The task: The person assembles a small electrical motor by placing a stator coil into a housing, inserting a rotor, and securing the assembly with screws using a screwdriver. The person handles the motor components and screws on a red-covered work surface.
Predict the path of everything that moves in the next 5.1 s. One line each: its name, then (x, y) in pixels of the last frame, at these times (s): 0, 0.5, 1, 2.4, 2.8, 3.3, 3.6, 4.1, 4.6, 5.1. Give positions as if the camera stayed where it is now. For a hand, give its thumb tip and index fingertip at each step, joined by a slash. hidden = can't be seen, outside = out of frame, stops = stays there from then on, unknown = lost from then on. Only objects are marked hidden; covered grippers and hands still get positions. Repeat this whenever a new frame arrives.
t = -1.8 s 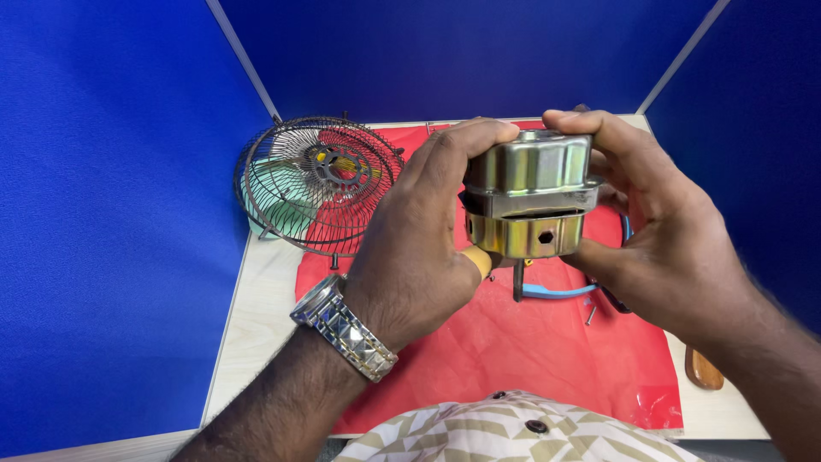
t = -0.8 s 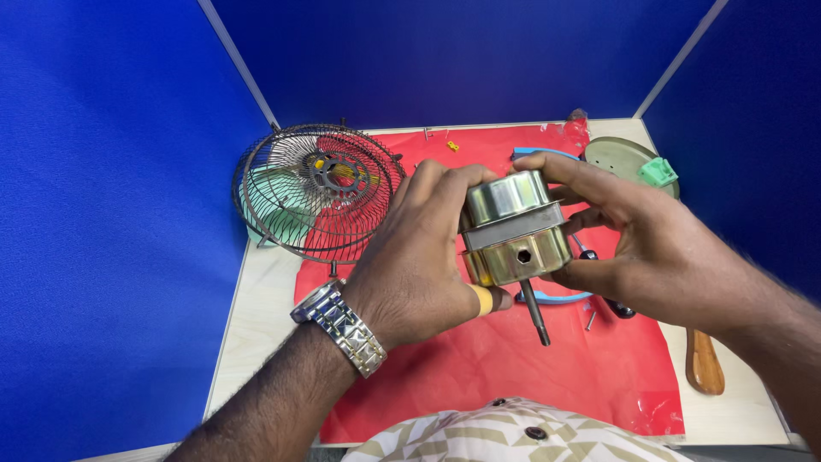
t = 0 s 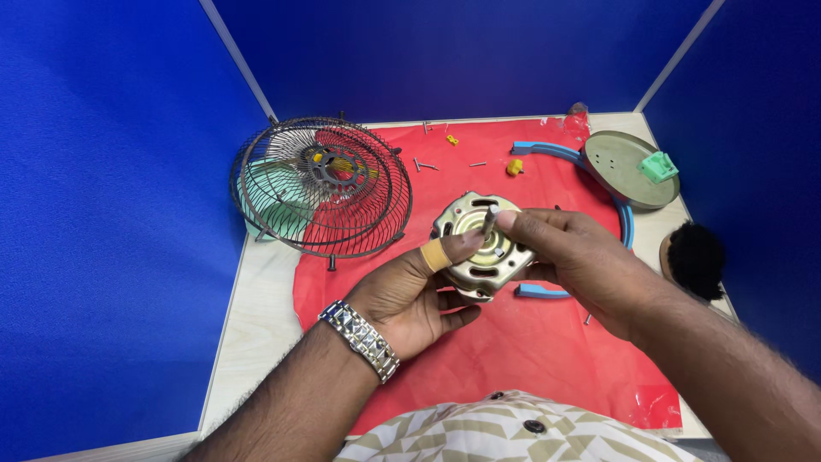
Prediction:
small metal fan motor: (484, 244) (491, 276) (468, 226) (508, 265) (455, 269) (445, 274) (446, 277) (451, 274) (458, 274) (458, 274)
left hand: (470, 242)/(480, 244) (462, 229)/(473, 259) (396, 210)/(483, 254) (517, 312)/(477, 247) (477, 297)/(431, 267) (465, 311)/(421, 271) (465, 312)/(417, 262) (464, 313)/(428, 265) (423, 249)/(425, 248) (441, 234)/(439, 251)
right hand: (507, 215)/(485, 244) (510, 225)/(502, 275) (526, 249)/(515, 214) (511, 296)/(509, 227) (486, 293)/(503, 258) (479, 302)/(472, 282) (482, 300)/(477, 282) (514, 281)/(509, 275) (515, 241)/(533, 263) (514, 203)/(491, 183)

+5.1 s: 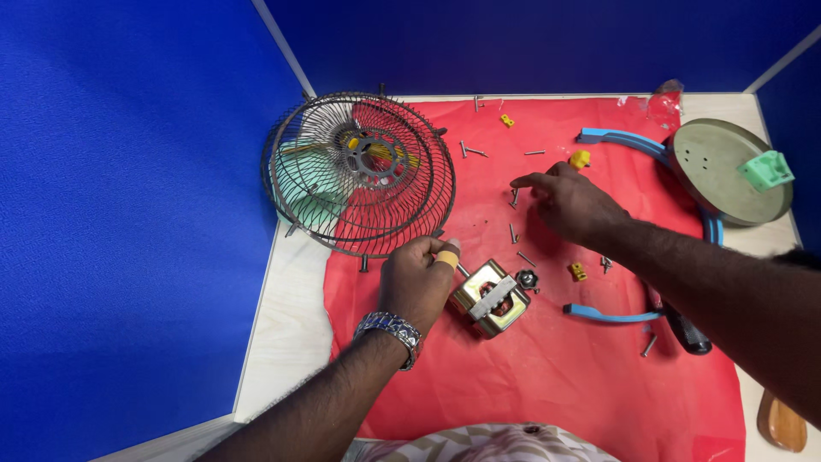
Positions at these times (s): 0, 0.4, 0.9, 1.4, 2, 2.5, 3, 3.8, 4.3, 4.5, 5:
long silver screw: (516, 195) (515, 206) (472, 222) (482, 223) (510, 259) (513, 266) (481, 357) (481, 357) (481, 357) (481, 357) (523, 310)
left hand: (455, 246)/(453, 262) (455, 245)/(455, 260) (452, 233)/(451, 239) (428, 258)/(429, 261) (493, 255)/(498, 249) (491, 267)/(497, 264) (487, 280)/(493, 280) (433, 302)/(443, 306) (438, 303)/(446, 305) (437, 318)/(446, 316) (458, 330)/(464, 329)
right hand: (538, 207)/(514, 184) (523, 209)/(524, 201) (497, 217)/(505, 216) (492, 227)/(502, 227) (536, 263)/(524, 261) (531, 257)/(505, 285) (527, 290)/(508, 300) (544, 349)/(536, 341) (523, 358)/(511, 342) (497, 367)/(484, 345) (534, 317)/(532, 328)

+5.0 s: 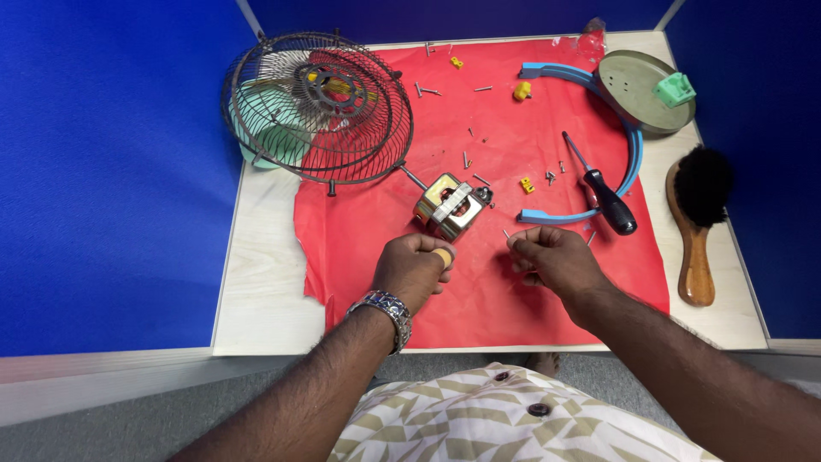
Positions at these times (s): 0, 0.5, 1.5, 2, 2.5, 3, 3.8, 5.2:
small metal fan motor: (449, 207) (449, 207) (457, 201) (457, 208) (460, 209) (466, 205) stops
black-handled screwdriver: (600, 186) (600, 186) (600, 186) (600, 186) (600, 186) (610, 187) (557, 247) (558, 251)
long silver screw: (507, 235) (505, 209) (475, 198) hidden hidden hidden hidden hidden
left hand: (444, 255)/(450, 255) (441, 193)/(449, 191) (429, 190)/(438, 185) (439, 192)/(448, 188) (450, 187)/(454, 186) (452, 184)/(455, 185) stops
right hand: (518, 241)/(516, 252) (520, 217)/(515, 221) (483, 199)/(486, 209) (483, 206)/(481, 213) (507, 195)/(505, 195) (600, 213)/(621, 204) (555, 273)/(567, 272) (555, 277)/(566, 277)

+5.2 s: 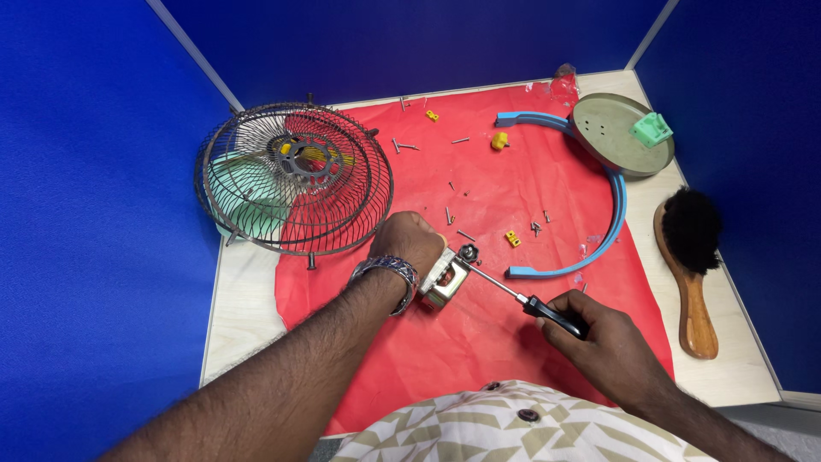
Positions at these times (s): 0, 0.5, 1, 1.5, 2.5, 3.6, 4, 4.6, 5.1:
small metal fan motor: (443, 276) (444, 277) (437, 276) (431, 278) (432, 266) (403, 183) (412, 235) (394, 235) (370, 230)
black-handled screwdriver: (538, 307) (534, 308) (531, 307) (526, 308) (520, 299) (536, 236) (557, 271) (536, 271) (509, 260)
left hand: (436, 244)/(432, 245) (432, 240)/(426, 235) (428, 237)/(417, 239) (424, 235)/(424, 242) (464, 305)/(423, 234) (430, 217)/(388, 125) (441, 266)/(394, 174) (427, 273)/(376, 177) (409, 261)/(346, 171)
right hand: (541, 328)/(553, 325) (537, 327)/(550, 327) (533, 332)/(548, 312) (534, 320)/(536, 327) (525, 303)/(531, 326) (546, 258)/(550, 248) (586, 305)/(594, 287) (563, 300)/(567, 287) (530, 284)/(528, 279)

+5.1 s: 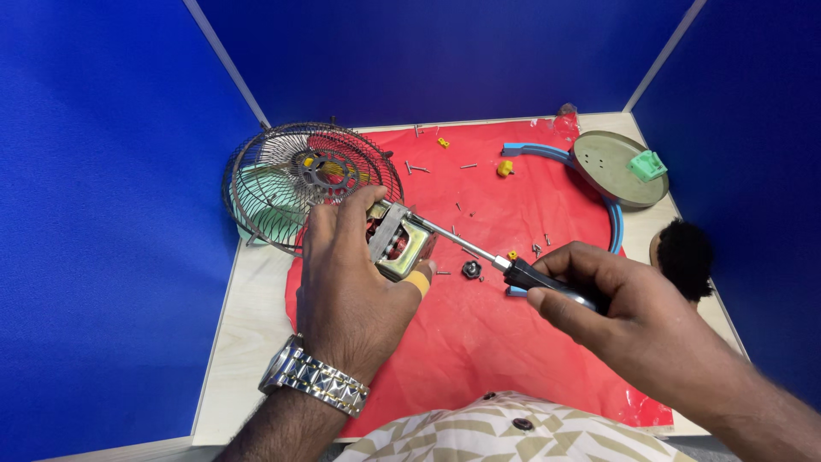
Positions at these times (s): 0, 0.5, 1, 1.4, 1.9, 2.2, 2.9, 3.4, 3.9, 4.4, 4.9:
right hand: (538, 300)/(535, 296) (540, 312)/(551, 289) (544, 318)/(560, 298) (545, 295)/(551, 306) (541, 303)/(556, 305) (541, 323)/(559, 298) (537, 301)/(542, 297) (537, 311)/(554, 294) (531, 317)/(551, 299) (528, 309)/(548, 288) (531, 308)/(538, 290)

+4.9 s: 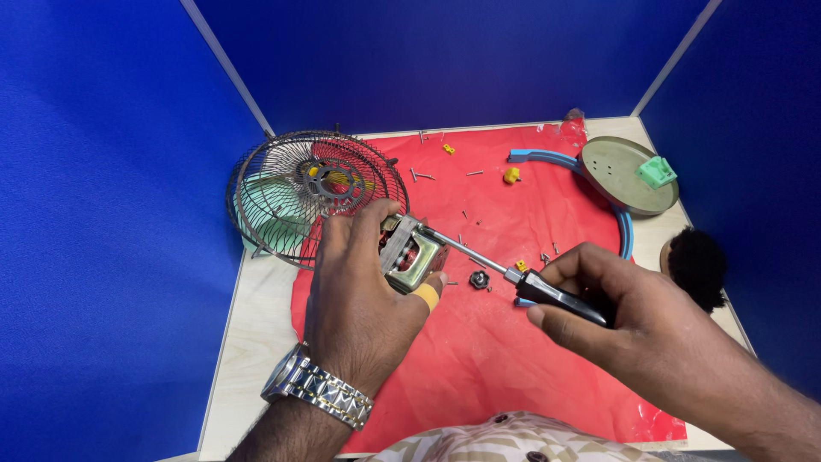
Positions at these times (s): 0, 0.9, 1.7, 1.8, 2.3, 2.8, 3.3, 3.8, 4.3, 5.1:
right hand: (543, 322)/(549, 304) (547, 301)/(554, 324) (552, 290)/(552, 299) (555, 297)/(555, 301) (549, 301)/(552, 298) (544, 322)/(548, 295) (538, 317)/(548, 295) (541, 307)/(551, 317) (543, 314)/(567, 298) (540, 307)/(564, 301)

